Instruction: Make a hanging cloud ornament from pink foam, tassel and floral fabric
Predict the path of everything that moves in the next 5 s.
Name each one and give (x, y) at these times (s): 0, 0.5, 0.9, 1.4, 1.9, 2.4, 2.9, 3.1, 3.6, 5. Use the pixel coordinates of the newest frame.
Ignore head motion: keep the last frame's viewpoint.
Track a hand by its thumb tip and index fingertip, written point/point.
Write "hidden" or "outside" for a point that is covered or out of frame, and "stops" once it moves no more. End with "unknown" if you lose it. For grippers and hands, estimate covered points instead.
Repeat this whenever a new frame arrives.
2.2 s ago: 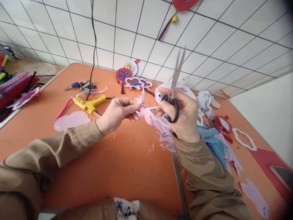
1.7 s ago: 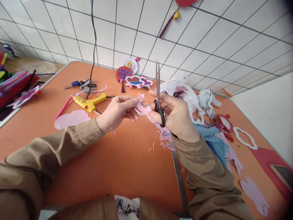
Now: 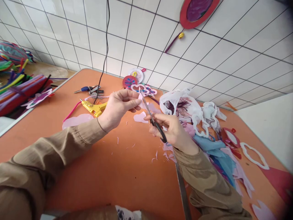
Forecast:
black-handled scissors: (152, 118) (159, 118) (186, 99) (167, 107) (169, 106) (161, 105) (159, 108) (162, 107) (163, 105) (168, 124)
pink foam cloud outline: (144, 103) (139, 96) (147, 114) (144, 131) (141, 125) (142, 129) (140, 129) (142, 128) (143, 125) (119, 146)
left hand: (147, 100)/(139, 98) (137, 95)/(134, 93) (143, 109)/(146, 110) (146, 115)/(148, 111) (143, 110)/(146, 106) (146, 119)/(149, 114) (148, 105)/(144, 113) (143, 87)/(142, 113) (149, 111)/(143, 116) (120, 124)/(126, 136)
right hand: (146, 128)/(142, 121) (154, 128)/(152, 124) (163, 115)/(176, 89) (151, 123)/(153, 101) (157, 120)/(158, 98) (156, 115)/(151, 108) (148, 121)/(148, 109) (149, 119)/(150, 107) (150, 115)/(151, 105) (169, 141)/(152, 125)

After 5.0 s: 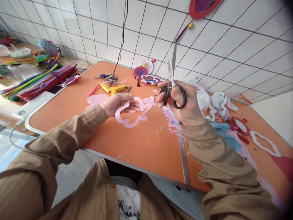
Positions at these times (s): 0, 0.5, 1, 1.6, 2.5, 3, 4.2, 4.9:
black-handled scissors: (171, 79) (162, 106) (161, 108) (152, 113) (159, 107) (154, 112) (150, 126) (156, 111)
pink foam cloud outline: (132, 112) (133, 112) (137, 123) (138, 135) (135, 125) (137, 133) (128, 121) (138, 130)
left hand: (133, 97)/(138, 103) (131, 98)/(134, 102) (140, 107)/(139, 115) (143, 116)/(139, 123) (141, 116)/(134, 118) (141, 128)/(135, 127) (130, 111)/(126, 112) (142, 123)/(138, 123)
right hand: (171, 88)/(159, 87) (148, 118)/(153, 111) (147, 119)/(153, 109) (144, 125)/(146, 115) (146, 118)/(152, 108) (141, 122)/(147, 113) (156, 136)/(148, 133) (143, 123)/(148, 113)

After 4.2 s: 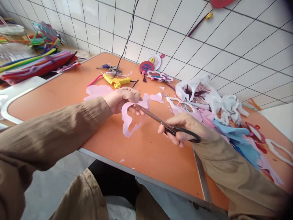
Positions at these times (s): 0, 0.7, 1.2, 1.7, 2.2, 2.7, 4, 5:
black-handled scissors: (163, 123) (172, 104) (162, 116) (149, 132) (171, 110) (161, 114) (157, 116) (156, 116)
pink foam cloud outline: (135, 115) (147, 127) (153, 122) (147, 105) (146, 101) (147, 105) (148, 108) (147, 108)
left hand: (139, 103)/(132, 103) (153, 119)/(147, 118) (167, 107)/(152, 125) (156, 110)/(149, 115) (153, 109)/(148, 106) (151, 104)/(143, 106) (154, 110)/(147, 112) (153, 110)/(147, 113)
right hand: (173, 136)/(158, 132) (153, 119)/(161, 106) (162, 113)/(156, 110) (153, 122)/(147, 123) (170, 120)/(158, 113) (163, 123)/(152, 120) (155, 126)/(147, 120) (154, 127)/(146, 122)

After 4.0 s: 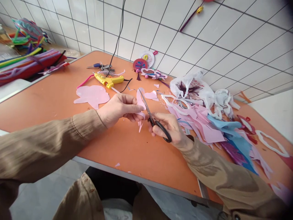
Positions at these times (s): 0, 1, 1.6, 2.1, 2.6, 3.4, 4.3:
left hand: (148, 110)/(140, 113) (146, 110)/(141, 114) (146, 109)/(142, 113) (148, 110)/(140, 113) (146, 109)/(140, 113) (143, 106)/(138, 110) (141, 106)/(135, 109)

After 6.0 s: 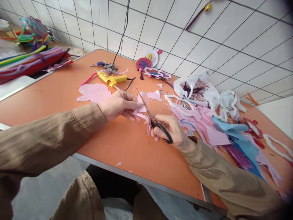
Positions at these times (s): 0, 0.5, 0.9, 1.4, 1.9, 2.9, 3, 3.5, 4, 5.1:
left hand: (150, 107)/(139, 110) (148, 110)/(140, 113) (149, 111)/(141, 114) (149, 111)/(141, 113) (145, 110)/(139, 112) (144, 109)/(141, 111) (143, 109)/(141, 111) (146, 111)/(142, 112) stops
right hand: (149, 130)/(149, 129) (147, 130)/(147, 129) (146, 130)/(149, 130) (147, 130)/(148, 129) (147, 130)/(145, 128) (147, 131)/(147, 130) (148, 131)/(148, 131) (149, 130)/(148, 130) (151, 132)/(146, 128) (148, 129)/(143, 127)

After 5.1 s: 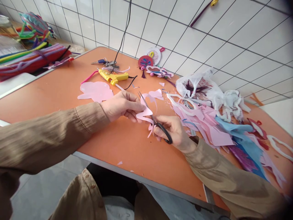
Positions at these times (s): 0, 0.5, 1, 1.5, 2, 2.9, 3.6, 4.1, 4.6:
black-handled scissors: (152, 118) (154, 115) (153, 114) (158, 111) (176, 100) (171, 103) (170, 103) (173, 100) (174, 99)
pink foam cloud outline: (146, 113) (145, 110) (144, 105) (141, 99) (143, 105) (145, 118) (144, 119) (143, 115) (144, 108)
left hand: (148, 110)/(142, 112) (148, 108)/(141, 109) (146, 102)/(140, 105) (137, 95)/(132, 98) (133, 96)/(130, 96) (144, 78)/(139, 106) (148, 95)/(140, 107) (143, 99)/(138, 104) (137, 95)/(136, 97)
right hand: (150, 128)/(144, 126) (155, 128)/(149, 127) (155, 127)/(151, 126) (162, 126)/(150, 120) (174, 111)/(164, 102) (154, 116)/(159, 104) (155, 113)/(157, 104) (161, 107)/(161, 100) (167, 105)/(161, 99)

